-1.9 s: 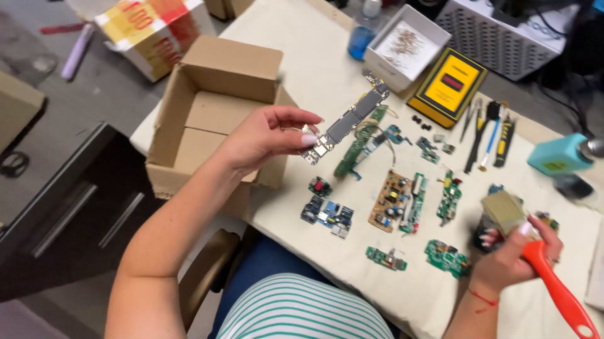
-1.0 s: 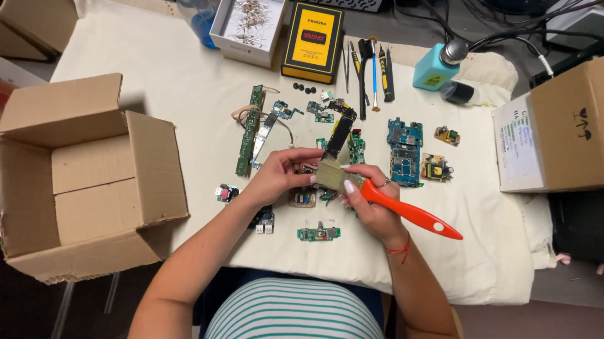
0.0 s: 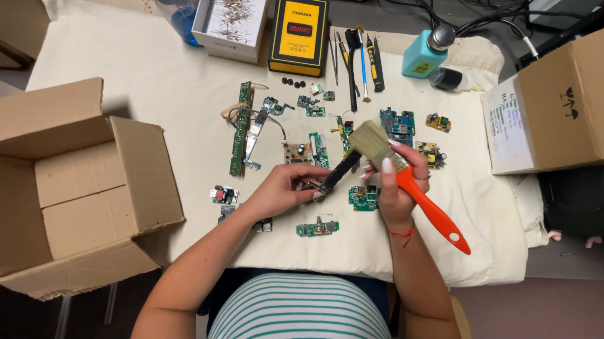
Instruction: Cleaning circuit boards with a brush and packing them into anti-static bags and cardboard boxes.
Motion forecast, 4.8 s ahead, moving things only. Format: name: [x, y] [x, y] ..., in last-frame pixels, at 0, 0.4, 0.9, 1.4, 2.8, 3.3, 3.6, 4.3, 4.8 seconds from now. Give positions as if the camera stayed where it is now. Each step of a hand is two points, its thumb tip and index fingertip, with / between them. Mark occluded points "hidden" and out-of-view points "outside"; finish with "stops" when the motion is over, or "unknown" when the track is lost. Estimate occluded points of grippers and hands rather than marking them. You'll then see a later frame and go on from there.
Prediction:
long narrow phone logic board: [342, 169] [329, 153] [311, 130] [296, 134] [293, 139] [302, 136] [294, 137] [322, 154] [316, 160]
orange-handled paintbrush: [412, 188] [397, 188] [364, 200] [357, 208] [361, 225] [340, 220] [349, 218] [375, 203] [407, 184]
left hand: [317, 194]/[330, 170] [315, 185]/[320, 158] [306, 172]/[303, 142] [305, 155]/[305, 145] [283, 144]/[315, 144] [286, 146]/[325, 145] [281, 143]/[318, 141] [297, 158]/[322, 177] [302, 157]/[330, 175]
right hand: [387, 161]/[391, 146] [369, 164]/[372, 149] [332, 186]/[328, 175] [327, 186]/[323, 174] [331, 210]/[328, 195] [311, 204]/[311, 186] [319, 196]/[316, 183] [339, 188]/[341, 174] [383, 168]/[384, 152]

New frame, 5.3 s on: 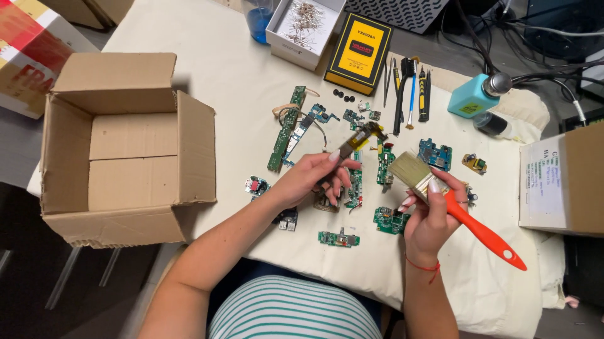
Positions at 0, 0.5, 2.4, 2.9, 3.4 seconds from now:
long narrow phone logic board: [349, 148] [285, 143] [293, 129] stops
orange-handled paintbrush: [457, 210] [457, 207] hidden hidden [374, 169]
large empty cardboard box: [128, 153] [128, 153] [111, 146] [108, 141] [116, 126]
left hand: [339, 154]/[358, 168] [281, 151]/[281, 161] [113, 227]/[95, 207] [71, 210]/[77, 213] [76, 192]/[72, 192]

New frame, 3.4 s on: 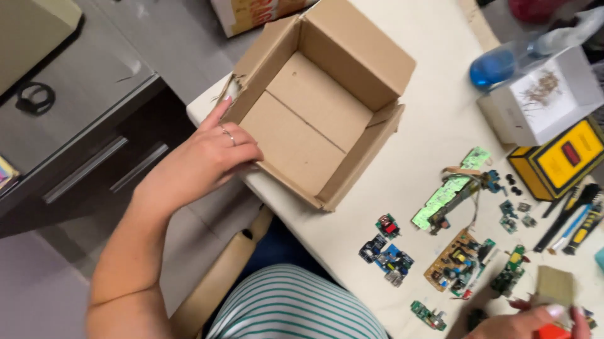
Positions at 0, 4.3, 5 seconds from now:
orange-handled paintbrush: [552, 320] outside outside
large empty cardboard box: [313, 108] [322, 124] [322, 124]
narrow green circuit board with red component: [510, 270] [498, 265] [498, 278]
left hand: [252, 160]/[252, 161] outside [484, 296]/[510, 276]
right hand: [561, 309]/[580, 311] [493, 289]/[500, 273] outside

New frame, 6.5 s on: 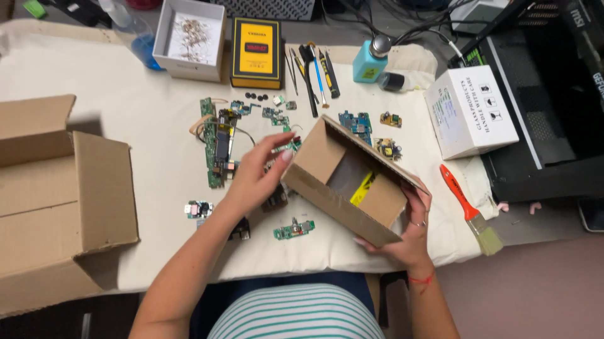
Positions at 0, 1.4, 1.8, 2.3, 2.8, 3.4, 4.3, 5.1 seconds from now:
small brown cardboard box: [354, 184] [456, 205] [439, 209] [453, 203] [453, 206] [443, 206] [436, 206] [443, 201]
left hand: [290, 155]/[295, 138] [430, 179]/[432, 179] [404, 203]/[409, 194] [417, 200]/[452, 156] [415, 194]/[450, 153] [418, 187]/[444, 162] [413, 257]/[413, 254] [431, 261]/[420, 253]
right hand: [358, 246]/[406, 188] [429, 258]/[456, 229] [423, 265]/[429, 223] [447, 263]/[460, 261] [445, 282]/[454, 254] [421, 267]/[431, 258] [442, 269]/[452, 250] [443, 255]/[451, 249]

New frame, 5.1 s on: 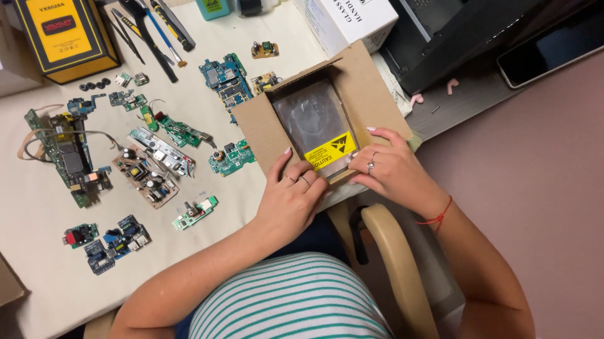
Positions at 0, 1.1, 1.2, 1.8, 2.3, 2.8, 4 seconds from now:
small brown cardboard box: [319, 124] [321, 137] [318, 139] [308, 143] [309, 141] [305, 139] [307, 131]
left hand: [331, 191]/[320, 188] [347, 108]/[365, 95] [350, 106]/[366, 94] [338, 106]/[332, 112] [336, 102]/[325, 109] [297, 90]/[305, 79] [268, 88]/[262, 94]
right hand: [346, 179]/[352, 170] [354, 139]/[373, 111] [354, 138]/[373, 111] [348, 144]/[353, 123] [352, 143]/[350, 130] [343, 136]/[364, 113] [282, 81]/[280, 69]

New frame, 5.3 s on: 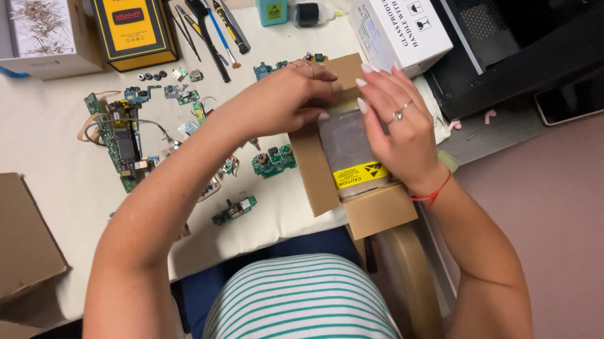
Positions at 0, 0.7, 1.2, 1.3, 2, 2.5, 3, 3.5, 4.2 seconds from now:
small brown cardboard box: [354, 149] [351, 153] [367, 148] [367, 146] [372, 140] [371, 137] [365, 141] stops
anti-static bag with yellow caution label: [351, 151] [351, 151] [351, 151] [351, 151] [351, 151] [351, 151] [369, 149] [371, 148] [303, 203]
left hand: [321, 115]/[331, 105] [294, 138]/[310, 122] [316, 141]/[318, 122] [318, 142]/[318, 122] [320, 140]/[318, 122] [360, 105]/[347, 105] [370, 127]/[367, 97] [356, 125]/[344, 97] [261, 202]/[253, 190]
right hand: [366, 103]/[358, 87] [292, 153]/[326, 167] [314, 151]/[340, 164] [315, 151]/[340, 165] [333, 184]/[345, 177] [329, 194]/[347, 176] [345, 250]/[340, 243] [342, 268]/[338, 263] [341, 216]/[334, 204]

